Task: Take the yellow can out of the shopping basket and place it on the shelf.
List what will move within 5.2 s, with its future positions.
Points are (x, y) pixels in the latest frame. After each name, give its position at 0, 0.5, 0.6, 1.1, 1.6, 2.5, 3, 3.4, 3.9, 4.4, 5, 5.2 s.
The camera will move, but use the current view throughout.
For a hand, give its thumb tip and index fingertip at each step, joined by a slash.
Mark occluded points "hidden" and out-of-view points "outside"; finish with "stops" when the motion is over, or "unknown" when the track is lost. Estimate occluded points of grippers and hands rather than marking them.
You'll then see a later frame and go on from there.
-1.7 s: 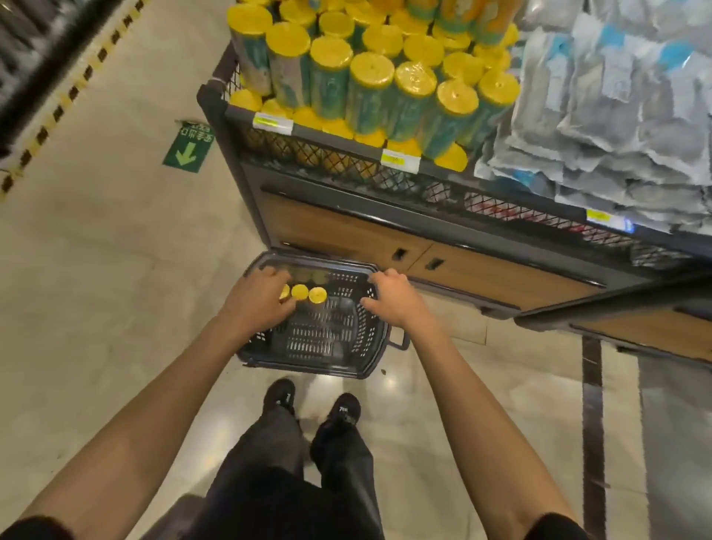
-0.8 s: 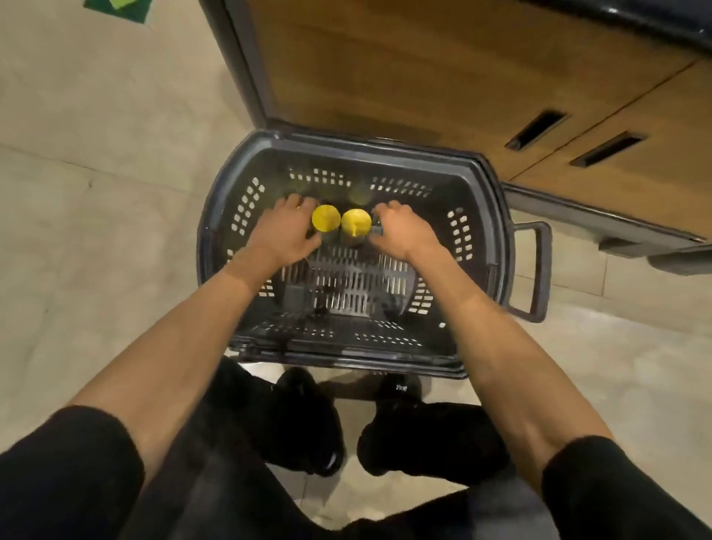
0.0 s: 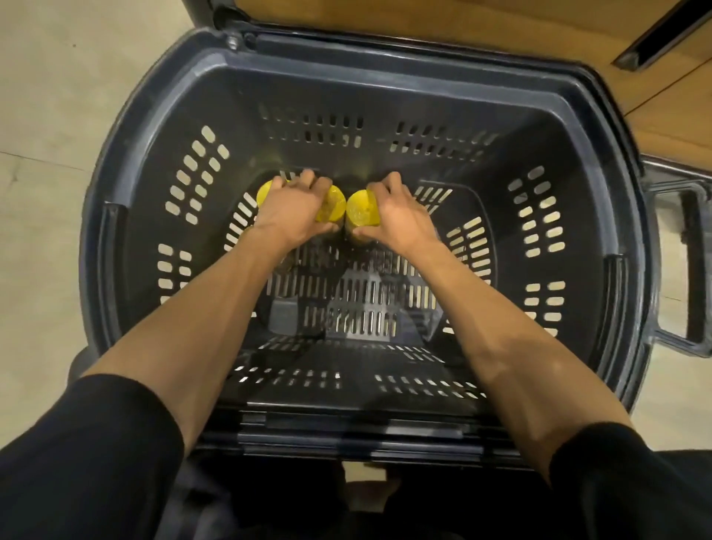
yellow-lidded can: (363, 214) (369, 217) (379, 214) outside hidden hidden hidden hidden hidden hidden hidden hidden
right hand: (358, 234)/(373, 195) (360, 236)/(381, 196) (370, 232)/(396, 189) (611, 5)/outside unknown

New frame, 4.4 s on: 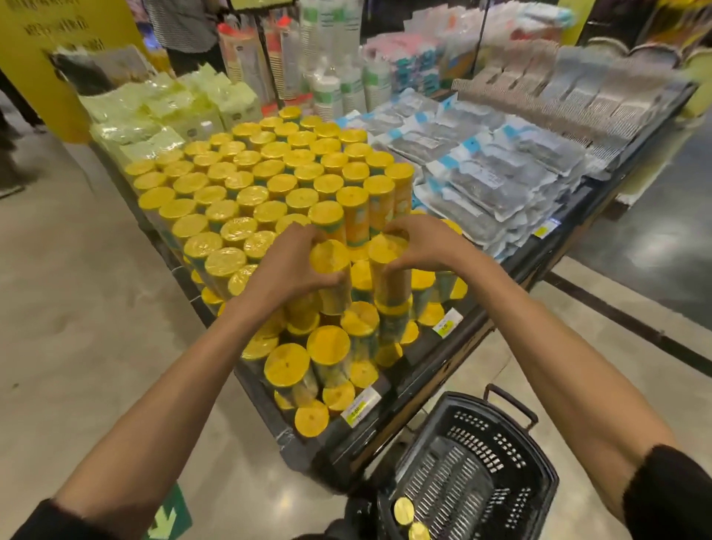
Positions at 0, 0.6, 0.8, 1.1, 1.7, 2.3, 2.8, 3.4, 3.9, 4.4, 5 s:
yellow-lidded can: (389, 268) (359, 248) (357, 250) (355, 249) (356, 245) (338, 249) stops
yellow-lidded can: (332, 275) (327, 260) (327, 262) (325, 261) (326, 260) (307, 265) stops
left hand: (344, 276)/(324, 238) (338, 253)/(320, 225) (336, 256)/(319, 228) (333, 255)/(314, 230) (340, 246)/(319, 228) (469, 328)/(456, 298) (684, 466)/(646, 413) (665, 445)/(626, 416) (556, 392)/(521, 373) (515, 444)/(488, 450) (529, 520)/(510, 530)
right hand: (380, 269)/(382, 225) (352, 247)/(352, 212) (351, 248)/(350, 214) (345, 247)/(347, 215) (352, 252)/(353, 212) (518, 334)/(530, 310) outside outside (605, 373)/(585, 343) (514, 390)/(486, 371) (494, 459)/(464, 454)

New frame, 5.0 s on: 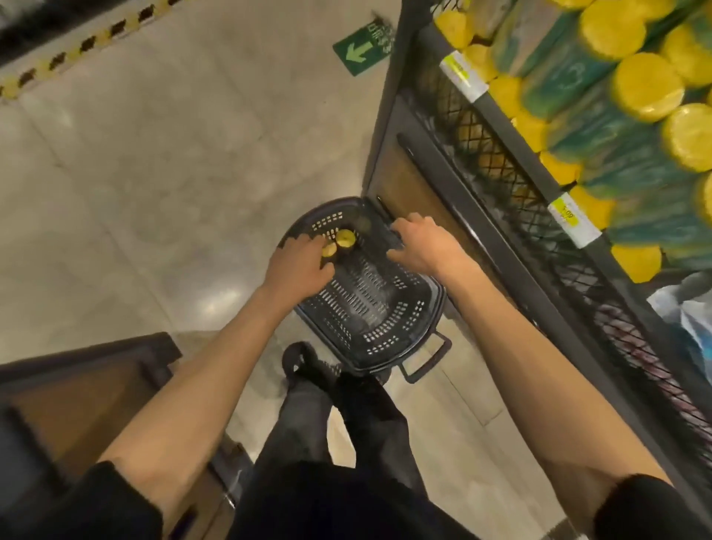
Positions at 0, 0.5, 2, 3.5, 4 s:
yellow-lidded can: (346, 239) (346, 239) (339, 243) (680, 335) outside
yellow-lidded can: (329, 252) (329, 252) (324, 245) (576, 271) outside
left hand: (331, 265)/(324, 250) (323, 263)/(316, 250) (323, 255)/(323, 235) (619, 314)/(595, 215) outside
right hand: (387, 250)/(394, 224) (354, 259)/(361, 243) (339, 250)/(341, 234) (671, 343)/outside outside

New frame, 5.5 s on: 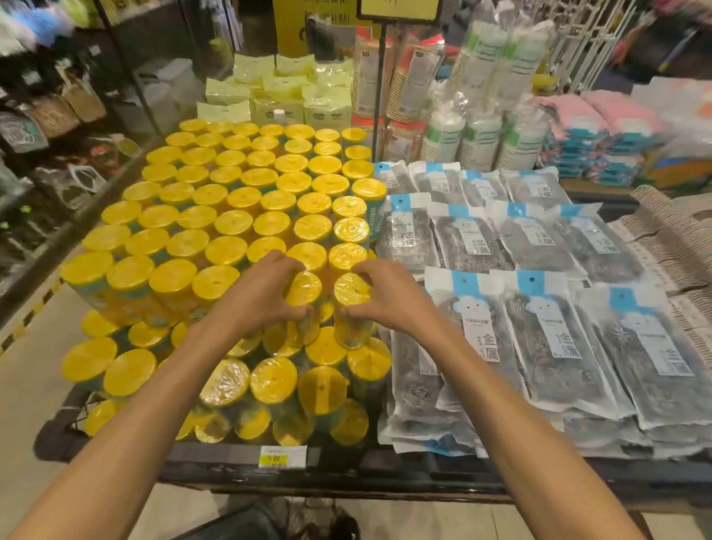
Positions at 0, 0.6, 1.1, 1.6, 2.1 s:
yellow-lidded can: (353, 306) (325, 302) (311, 303) stops
yellow-lidded can: (303, 304) (279, 302) (272, 304) stops
left hand: (314, 310)/(305, 262) (290, 305)/(283, 259) (282, 307)/(274, 262) (279, 307)/(271, 260) (280, 313)/(270, 266)
right hand: (339, 312)/(351, 268) (309, 308)/(325, 280) (296, 306)/(314, 271) (293, 307)/(311, 263) (307, 312)/(319, 265)

